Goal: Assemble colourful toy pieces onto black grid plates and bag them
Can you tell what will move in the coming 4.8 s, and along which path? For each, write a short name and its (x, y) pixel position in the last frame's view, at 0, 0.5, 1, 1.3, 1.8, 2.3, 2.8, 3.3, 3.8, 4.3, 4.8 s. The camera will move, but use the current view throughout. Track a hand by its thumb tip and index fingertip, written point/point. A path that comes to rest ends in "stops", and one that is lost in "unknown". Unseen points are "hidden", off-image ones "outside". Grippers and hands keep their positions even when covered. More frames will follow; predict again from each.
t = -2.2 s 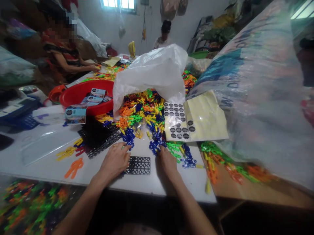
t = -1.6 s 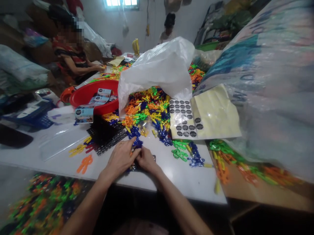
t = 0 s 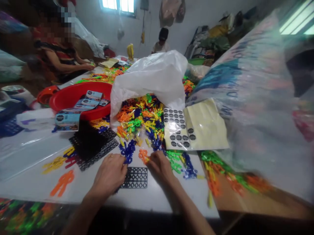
black grid plate: (133, 178) (133, 180) (132, 180) (135, 180) (129, 192) (129, 183) (134, 188) (133, 189) (135, 186) (128, 185) (130, 181)
orange toy figure: (144, 156) (147, 160) (134, 172) (124, 181) (117, 191) (117, 183) (121, 184) (121, 184) (122, 180) hidden hidden
blue toy figure: hidden hidden hidden hidden (136, 150) (141, 153) (143, 148) (143, 150) (148, 158) (134, 165) (138, 168)
left hand: (126, 163)/(127, 165) (124, 163)/(125, 160) (124, 166)/(127, 163) (132, 180)/(130, 163) (122, 183)/(125, 172) (124, 177)/(126, 167) (130, 180)/(132, 170) (129, 177)/(131, 169) (130, 174)/(130, 165) (128, 167)/(131, 160) (126, 162)/(127, 156)
right hand: (149, 161)/(150, 157) (153, 170)/(154, 165) unknown

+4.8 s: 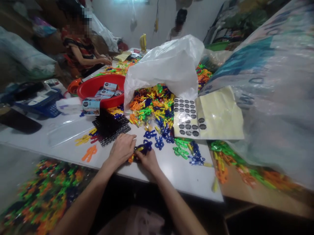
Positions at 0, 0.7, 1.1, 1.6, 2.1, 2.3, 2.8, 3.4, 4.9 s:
black grid plate: (137, 156) (135, 154) (135, 154) (134, 157) (133, 150) (134, 150) (133, 149) (130, 150) (130, 153)
orange toy figure: hidden (131, 120) (133, 126) (130, 145) hidden hidden hidden hidden hidden
green toy figure: hidden hidden hidden hidden (137, 104) (137, 104) (132, 131) (130, 129) (122, 137)
green toy figure: hidden hidden hidden hidden hidden hidden hidden (147, 131) (143, 140)
left hand: (134, 141)/(136, 137) (129, 144)/(133, 140) (131, 142)/(132, 138) (136, 143)/(132, 134) (128, 137)/(128, 137) (128, 137)/(128, 138) (131, 136)/(131, 133) (130, 136)/(131, 135) (129, 138)/(129, 135)
right hand: (135, 153)/(135, 154) (133, 136)/(132, 134) (135, 135)/(135, 129) (133, 148)/(131, 149) (134, 128)/(133, 127) (135, 114)/(133, 115) (146, 141)/(144, 140) (134, 151)/(135, 148) (133, 146)/(134, 148)

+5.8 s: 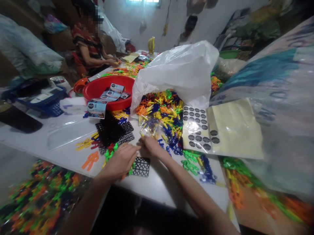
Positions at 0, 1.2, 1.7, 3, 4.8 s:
black grid plate: (139, 166) (142, 171) (137, 177) (139, 166) hidden
green toy figure: (132, 170) (150, 190) (143, 188) hidden hidden
blue toy figure: (150, 131) (145, 141) (138, 157) hidden hidden
left hand: (136, 153)/(142, 150) (138, 152)/(139, 147) (144, 157)/(139, 146) (137, 150)/(137, 148) unknown
right hand: (142, 145)/(139, 145) (146, 153)/(146, 148) (138, 163)/(136, 160) (179, 102)/(174, 102) (165, 120)/(164, 119)

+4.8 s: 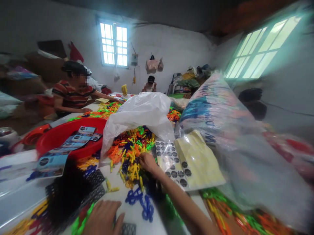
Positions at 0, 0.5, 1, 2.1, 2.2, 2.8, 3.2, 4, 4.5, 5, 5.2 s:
black grid plate: hidden outside outside outside outside (108, 230) outside outside outside outside outside
yellow toy figure: (134, 171) (119, 195) (119, 204) (123, 225) outside (97, 232) outside outside hidden hidden hidden
blue toy figure: hidden hidden hidden hidden hidden hidden (130, 175) (124, 211) (126, 200) outside outside
right hand: (140, 157)/(139, 157) (125, 214)/(123, 211) (126, 214)/(128, 207) outside outside outside (134, 178)/(135, 173) (132, 230)/(128, 230) (125, 226)/(126, 223) outside outside

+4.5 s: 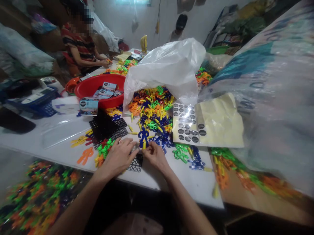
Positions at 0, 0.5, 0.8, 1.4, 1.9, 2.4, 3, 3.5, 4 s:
black grid plate: (133, 163) (131, 167) (133, 168) hidden hidden (129, 158) (130, 154) (132, 161) (130, 164)
blue toy figure: (143, 138) (138, 157) (139, 158) (137, 158) hidden hidden hidden hidden hidden
blue toy figure: hidden hidden hidden hidden hidden hidden hidden (142, 124) (137, 141)
left hand: (136, 149)/(137, 143) (138, 153)/(138, 143) (139, 159)/(143, 154) (138, 160)/(137, 158) (132, 150)/(131, 153) (129, 145)/(131, 142) (131, 145)/(132, 141) (130, 153)/(131, 154) (130, 151)/(129, 153)
right hand: (142, 151)/(143, 150) (131, 159)/(130, 157) (134, 162)/(128, 156) (132, 161)/(133, 156) (125, 158)/(122, 152) (156, 130)/(153, 130) (128, 156)/(128, 154) (139, 134)/(137, 133) (141, 149)/(139, 148)

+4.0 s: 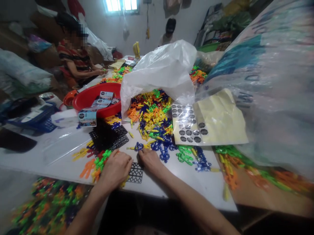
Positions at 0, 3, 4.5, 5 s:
black grid plate: (133, 172) (127, 168) hidden hidden
left hand: (132, 158)/(132, 161) (125, 156)/(124, 159) (135, 179)/(137, 171) unknown

